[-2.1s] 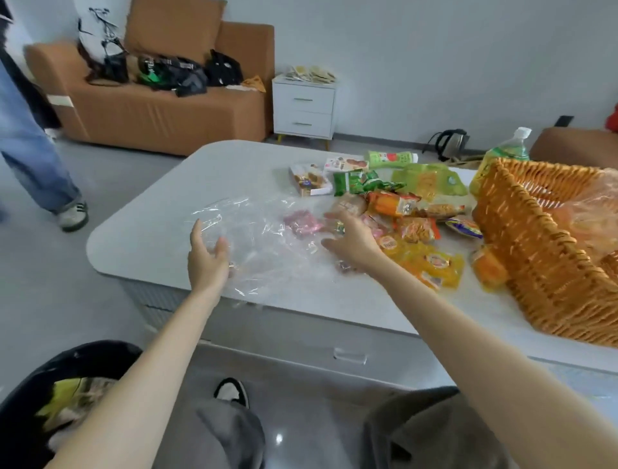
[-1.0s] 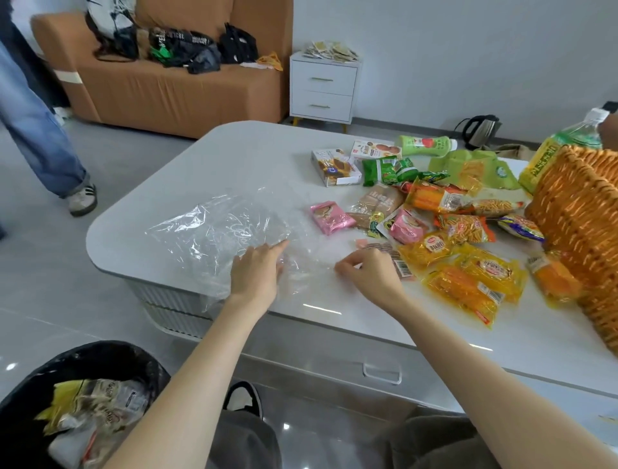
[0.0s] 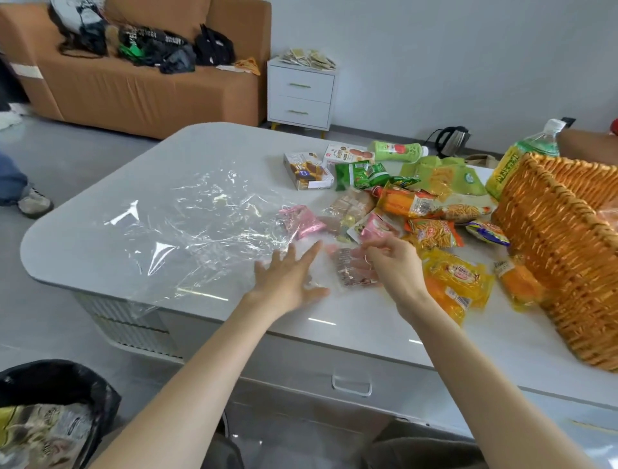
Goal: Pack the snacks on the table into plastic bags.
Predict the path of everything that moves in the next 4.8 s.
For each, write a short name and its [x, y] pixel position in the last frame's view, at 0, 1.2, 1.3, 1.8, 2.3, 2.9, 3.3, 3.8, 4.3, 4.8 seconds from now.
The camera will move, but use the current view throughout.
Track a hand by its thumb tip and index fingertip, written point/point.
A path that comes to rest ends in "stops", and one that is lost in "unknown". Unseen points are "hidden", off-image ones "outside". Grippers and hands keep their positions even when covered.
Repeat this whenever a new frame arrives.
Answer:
clear plastic bag: [314, 242] [306, 246] [309, 245] [331, 230] [381, 268] [354, 299] [346, 290] [363, 338] [369, 382] [359, 402]
spare clear plastic bags: [188, 232] [188, 232] [188, 232] [188, 232] [188, 232] [164, 242] stops
left hand: [328, 289]/[318, 241] [321, 226]/[318, 250] [319, 222]/[313, 248] [272, 211]/[274, 224] [312, 254]/[309, 254] [277, 260]/[271, 242] [299, 219]/[296, 214] [340, 265]/[352, 274] [393, 287]/[407, 270] [360, 320]/[368, 299]
right hand: [375, 252]/[362, 246] [360, 258]/[362, 242] [347, 248]/[351, 235] [395, 243]/[387, 238] [457, 243]/[450, 235] [420, 250]/[408, 241] [427, 250]/[420, 240] [455, 269]/[456, 249] [413, 309]/[416, 310] [385, 321]/[382, 328]

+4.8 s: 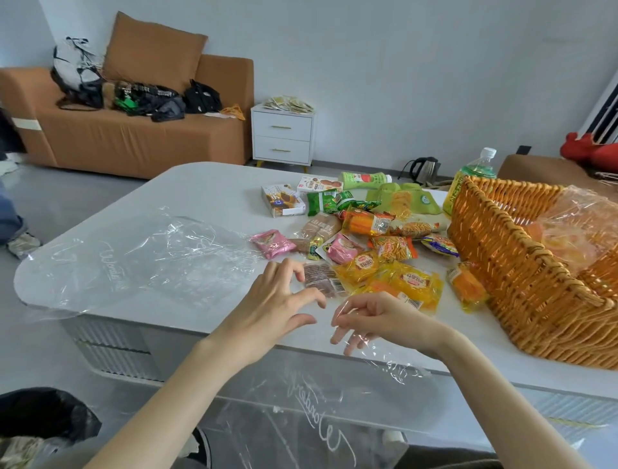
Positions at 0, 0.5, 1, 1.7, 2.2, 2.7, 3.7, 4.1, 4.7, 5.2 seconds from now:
clear plastic bag: [314, 392] [309, 392] [339, 267] [345, 294] [354, 308] [355, 306] [263, 270] [215, 259] [212, 258] [227, 255]
pink snack packet: [273, 244] [273, 244] [273, 244] [273, 244] [273, 244] [273, 244] [273, 244] [273, 244] [284, 231] [340, 239]
left hand: [316, 320]/[322, 302] [317, 314]/[313, 316] [270, 224]/[258, 231] [292, 249]/[309, 247] [306, 231]/[326, 233] [321, 240]/[330, 227] [212, 226]/[217, 233] [267, 258]/[255, 224] [261, 265]/[254, 234] [265, 264]/[262, 243]
right hand: [334, 318]/[333, 325] [342, 336]/[349, 307] [398, 267]/[406, 260] [384, 274]/[364, 263] [348, 287]/[331, 261] [332, 299]/[309, 271] [312, 278]/[306, 286] [305, 229]/[296, 244] [281, 241]/[286, 240] [332, 234]/[343, 240]

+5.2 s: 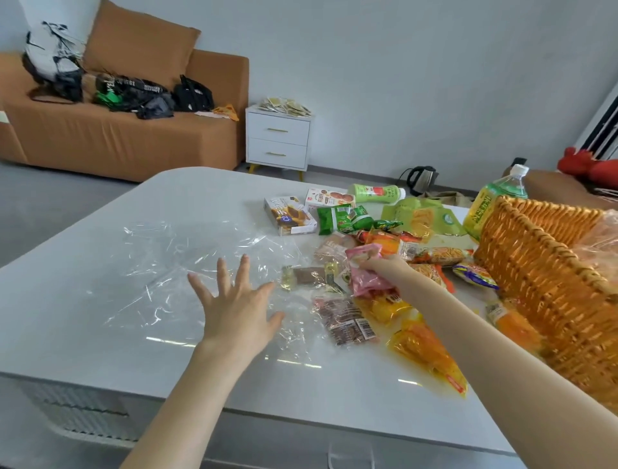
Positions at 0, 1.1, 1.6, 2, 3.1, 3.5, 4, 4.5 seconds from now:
clear plastic bag: [232, 290] [212, 323] [192, 324] [173, 333] [209, 305] [238, 310] stops
spare clear plastic bags: [154, 276] [154, 276] [154, 276] [24, 323] [109, 285] stops
pink snack packet: [365, 268] [395, 289] [362, 300] [370, 315] [361, 309] [398, 317] [420, 279] [398, 277]
clear packet of dark brown snack: [345, 320] [345, 320] [345, 320] [345, 320] [345, 320] [350, 320] [348, 334] [336, 315]
left hand: [281, 304]/[276, 276] [304, 306]/[263, 277] [281, 299]/[286, 264] [202, 299]/[159, 244] [257, 314]/[269, 279] [368, 346]/[355, 306] [377, 353]/[361, 309] [357, 338]/[347, 292]
right hand: [356, 263]/[366, 268] [388, 291]/[403, 294] [368, 296]/[374, 273] [250, 310]/[269, 302] [349, 309]/[358, 286] [413, 348]/[396, 313] [417, 297]/[416, 278] [394, 307]/[411, 267]

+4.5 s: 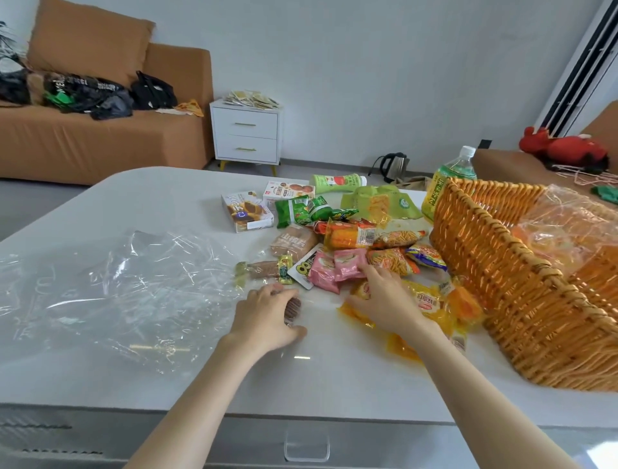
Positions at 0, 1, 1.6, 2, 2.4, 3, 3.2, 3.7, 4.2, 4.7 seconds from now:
clear plastic bag: [169, 305] [169, 305] [169, 305] [169, 305] [169, 305] [150, 308] [152, 307] [161, 346] [205, 326] [238, 316]
pink snack packet: [350, 264] [325, 271] [350, 245] [355, 293] [365, 288] [318, 303] [315, 305] [328, 308] [313, 318] [327, 299]
pink snack packet: [324, 270] [316, 279] [333, 262] [337, 315] [351, 314] [302, 332] [300, 336] [312, 334] [298, 341] [310, 321]
clear packet of dark brown snack: [289, 308] [271, 328] [269, 309] [298, 292] [318, 294] [275, 309] [274, 312] [286, 304] [267, 311] [286, 307]
left hand: [307, 328]/[299, 283] [286, 348]/[277, 281] [288, 330]/[263, 240] [302, 297]/[313, 280] [286, 278]/[288, 260] [173, 333]/[157, 264] [154, 307]/[159, 276] [280, 315]/[276, 300] [201, 254]/[190, 279] [220, 264]/[213, 276]
right hand: [345, 295]/[362, 254] [321, 278]/[338, 253] [326, 255]/[332, 235] [340, 306]/[328, 294] [343, 289]/[336, 287] [292, 305]/[291, 300] [292, 307]/[288, 302] [303, 309]/[300, 306] [295, 313]/[282, 305] [303, 302]/[306, 287]

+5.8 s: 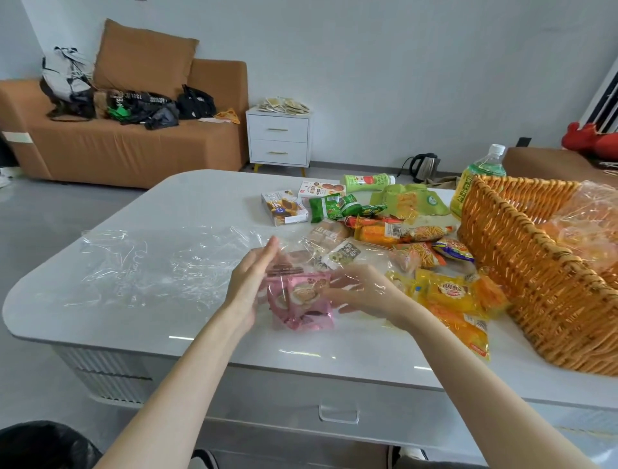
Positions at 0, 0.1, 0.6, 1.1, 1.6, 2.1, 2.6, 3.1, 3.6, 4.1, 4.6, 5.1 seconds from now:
clear plastic bag: [319, 285] [318, 294] [316, 261] [317, 242] [314, 262] [310, 311] [300, 309] [285, 312] stops
pink snack packet: [304, 298] [297, 307] [279, 280] [311, 271] [282, 295] [253, 304] [252, 306] [260, 306] stops
pink snack packet: [295, 309] [297, 323] [293, 292] [326, 278] [294, 310] [265, 317] [239, 323] stops
clear packet of dark brown snack: [282, 270] [292, 269] [297, 260] [302, 250] [297, 275] hidden hidden hidden hidden hidden hidden hidden
small yellow snack packet: [399, 285] [399, 285] [399, 285] [399, 285] [399, 285] [399, 285] [399, 285] [436, 292] [435, 282] [395, 267] [413, 286] [401, 299]
yellow snack packet with round label: [450, 291] [450, 291] [450, 291] [450, 291] [450, 291] [450, 291] [450, 291] [443, 291] [441, 285] [440, 289] [434, 293] [447, 295]
yellow-orange snack packet with barcode: [462, 329] [462, 329] [462, 329] [462, 329] [462, 329] [462, 329] [462, 329] [462, 329] [488, 299] [458, 323] [454, 328] [457, 332]
left hand: [284, 237]/[287, 252] [292, 242]/[295, 255] [245, 242]/[262, 252] [259, 241]/[266, 241] [239, 225]/[254, 226] [346, 284]/[328, 248] [324, 331]/[328, 279] [408, 297]/[393, 263] [426, 294]/[395, 254] [396, 267]/[361, 236] [416, 284]/[395, 273] [376, 250]/[374, 234]
right hand: [321, 291]/[319, 285] [313, 301]/[312, 298] [384, 221]/[380, 228] [352, 229]/[345, 222] [368, 239]/[362, 242] [381, 299]/[391, 291] [380, 308]/[386, 277] [429, 314]/[425, 272] [459, 291]/[473, 275] [427, 314]/[443, 287] [442, 288]/[430, 267] [428, 261]/[420, 241]

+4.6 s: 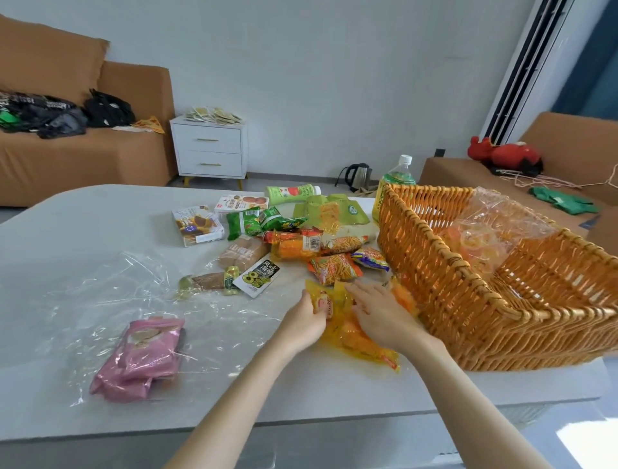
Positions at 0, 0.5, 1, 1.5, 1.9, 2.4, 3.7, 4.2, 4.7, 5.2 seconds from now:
small yellow snack packet: [323, 305] [315, 319] [315, 319] [315, 319] [315, 319] [315, 319] [315, 319] hidden hidden hidden
white and black snack sachet: [258, 276] [261, 274] [264, 273] [269, 278] [264, 263] [251, 247] [294, 307] [324, 299] [311, 320] [321, 283]
orange patterned snack bag: [334, 268] [334, 268] [315, 270] [339, 227] [335, 247] [335, 215] [361, 284] [380, 269] [346, 294] [311, 331]
orange patterned snack bag: [345, 244] [345, 244] [345, 244] [335, 247] [325, 253] [313, 224] [332, 280] [345, 259] [312, 287] [272, 343]
left hand: [329, 301]/[312, 289] [283, 268]/[283, 250] [268, 279]/[254, 261] [282, 290]/[265, 263] [260, 267]/[257, 247] [246, 248]/[246, 237] [291, 314]/[284, 296] [308, 300]/[302, 275] [278, 340]/[253, 291] [250, 307]/[241, 309]
right hand: [355, 302]/[344, 280] [341, 274]/[334, 254] [321, 281]/[317, 256] [338, 231]/[340, 209] [338, 263]/[334, 235] [330, 229]/[337, 197] [347, 288]/[373, 267] [356, 272]/[389, 255] [330, 287]/[362, 271] [280, 330]/[306, 311]

